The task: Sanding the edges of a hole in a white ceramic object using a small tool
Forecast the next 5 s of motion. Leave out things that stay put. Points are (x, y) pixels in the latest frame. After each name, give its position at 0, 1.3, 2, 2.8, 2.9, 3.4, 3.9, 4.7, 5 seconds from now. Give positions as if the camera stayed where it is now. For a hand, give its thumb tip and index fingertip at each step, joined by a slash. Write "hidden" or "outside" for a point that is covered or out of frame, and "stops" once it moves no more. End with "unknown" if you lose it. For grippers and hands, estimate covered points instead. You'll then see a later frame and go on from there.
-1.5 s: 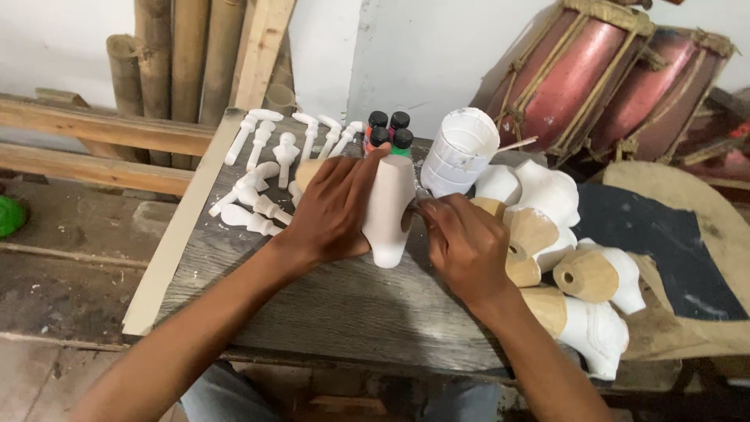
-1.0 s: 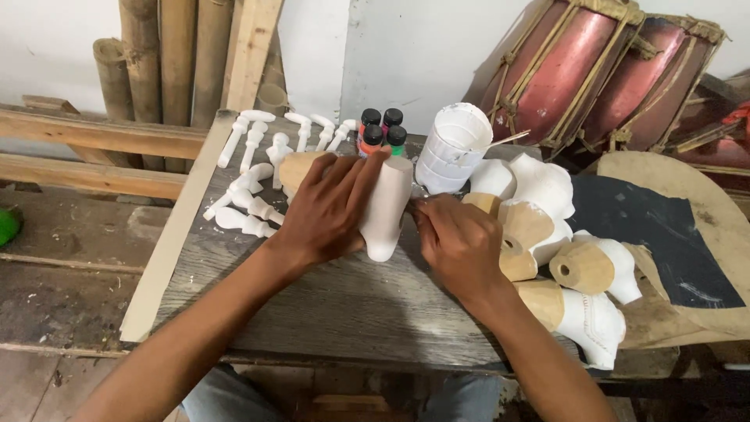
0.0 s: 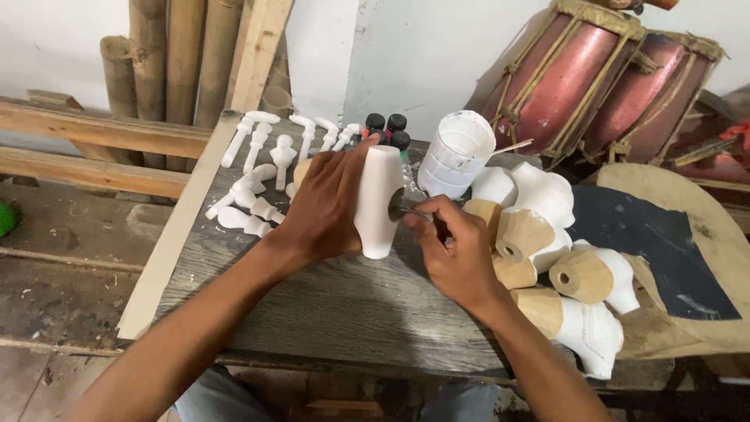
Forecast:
white puppet torso with wooden base: (367, 197) (377, 219) (368, 205) (361, 191) (358, 191) (352, 187) (353, 186) (355, 188) (359, 192)
small folded gray sandpaper: (407, 211) (417, 206) (414, 217) (401, 242) stops
left hand: (354, 221)/(377, 131) (398, 276)/(413, 165) (369, 234)/(376, 135) (374, 196)/(399, 180) (373, 195)/(397, 182) (371, 194)/(403, 193) (373, 195)/(404, 190) (377, 200)/(400, 188) (370, 193)/(393, 175)
right hand: (406, 216)/(407, 221) (434, 207)/(428, 205) (413, 218)/(419, 222) (400, 224)/(400, 244) (399, 223)/(394, 247) (396, 222)/(402, 257) (398, 222)/(398, 251) (400, 221)/(398, 251) (401, 223)/(404, 252)

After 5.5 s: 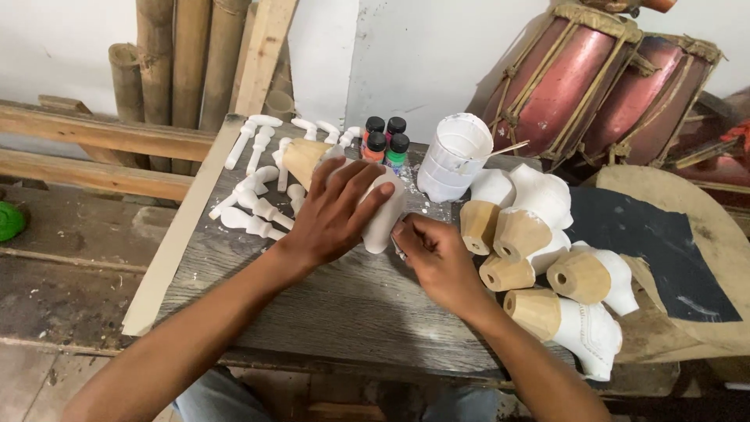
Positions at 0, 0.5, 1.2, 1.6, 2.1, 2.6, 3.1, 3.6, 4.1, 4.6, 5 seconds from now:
white puppet torso with wooden base: (356, 193) (361, 195) (363, 194) (364, 196) (369, 205) (370, 208) (373, 210) (375, 214) (375, 217) (374, 219) (371, 212)
small folded gray sandpaper: (398, 240) (398, 239) (409, 226) (421, 210) (427, 210) (422, 214) (421, 216) (424, 215) (409, 233) (428, 222) (427, 213)
left hand: (370, 197)/(393, 181) (369, 194)/(393, 173) (364, 193)/(375, 154) (368, 196)/(373, 151) (371, 209)/(383, 169) (367, 207)/(388, 173) (371, 211)/(388, 172) (365, 227)/(390, 162) (368, 231)/(400, 171) (389, 246)/(398, 174) (385, 241)/(396, 173)
right hand: (397, 226)/(400, 254) (401, 225)/(399, 255) (415, 214)/(412, 240) (422, 209)/(418, 226) (421, 214)/(422, 211) (409, 221)/(410, 239) (412, 216)/(409, 243) (415, 209)/(410, 236) (403, 233)/(408, 244) (424, 219)/(418, 251) (419, 212)/(414, 241)

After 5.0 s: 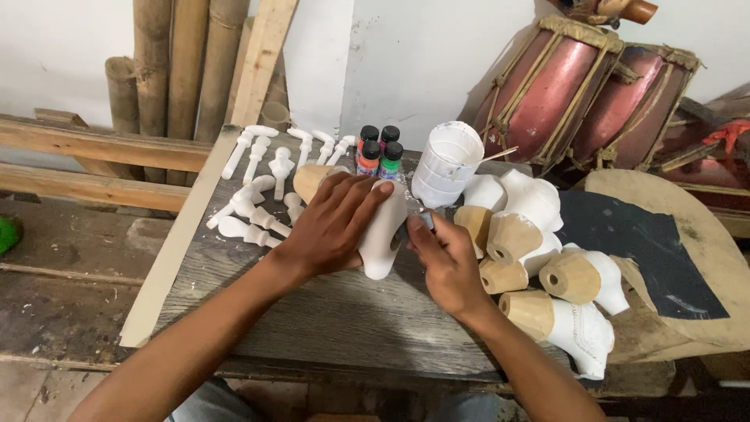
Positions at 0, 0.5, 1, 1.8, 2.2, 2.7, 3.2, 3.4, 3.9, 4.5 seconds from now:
small folded gray sandpaper: (422, 219) (403, 240) (422, 219) (397, 244) (427, 220) (424, 220) (401, 243) (416, 231) (422, 217) (395, 247)
left hand: (381, 246)/(391, 180) (376, 239)/(395, 181) (369, 253)/(393, 192) (362, 228)/(399, 182) (372, 228)/(398, 194) (365, 221)/(398, 196) (374, 229)/(394, 181) (380, 250)/(394, 188) (374, 226)/(392, 188) (384, 236)/(387, 181)
right hand: (413, 218)/(409, 247) (396, 242)/(406, 256) (418, 215)/(415, 251) (390, 249)/(405, 258) (421, 220)/(417, 253) (416, 215)/(408, 251) (395, 248)/(403, 258) (412, 231)/(415, 250) (420, 212)/(415, 247) (387, 250)/(400, 256)

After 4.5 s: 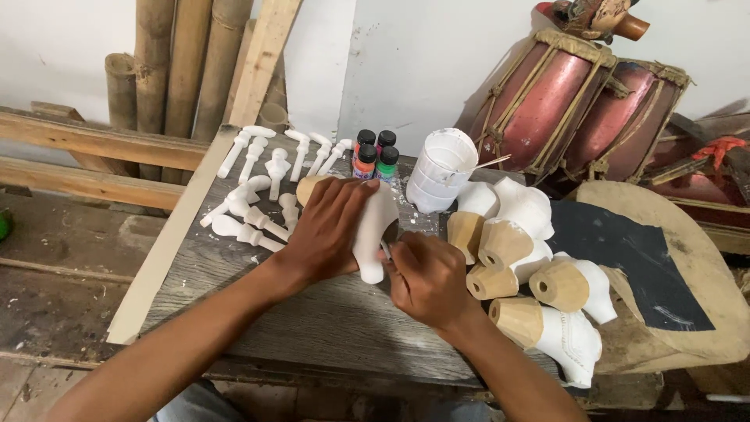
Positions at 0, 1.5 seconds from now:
left hand: (378, 237)/(382, 183) (387, 255)/(384, 191)

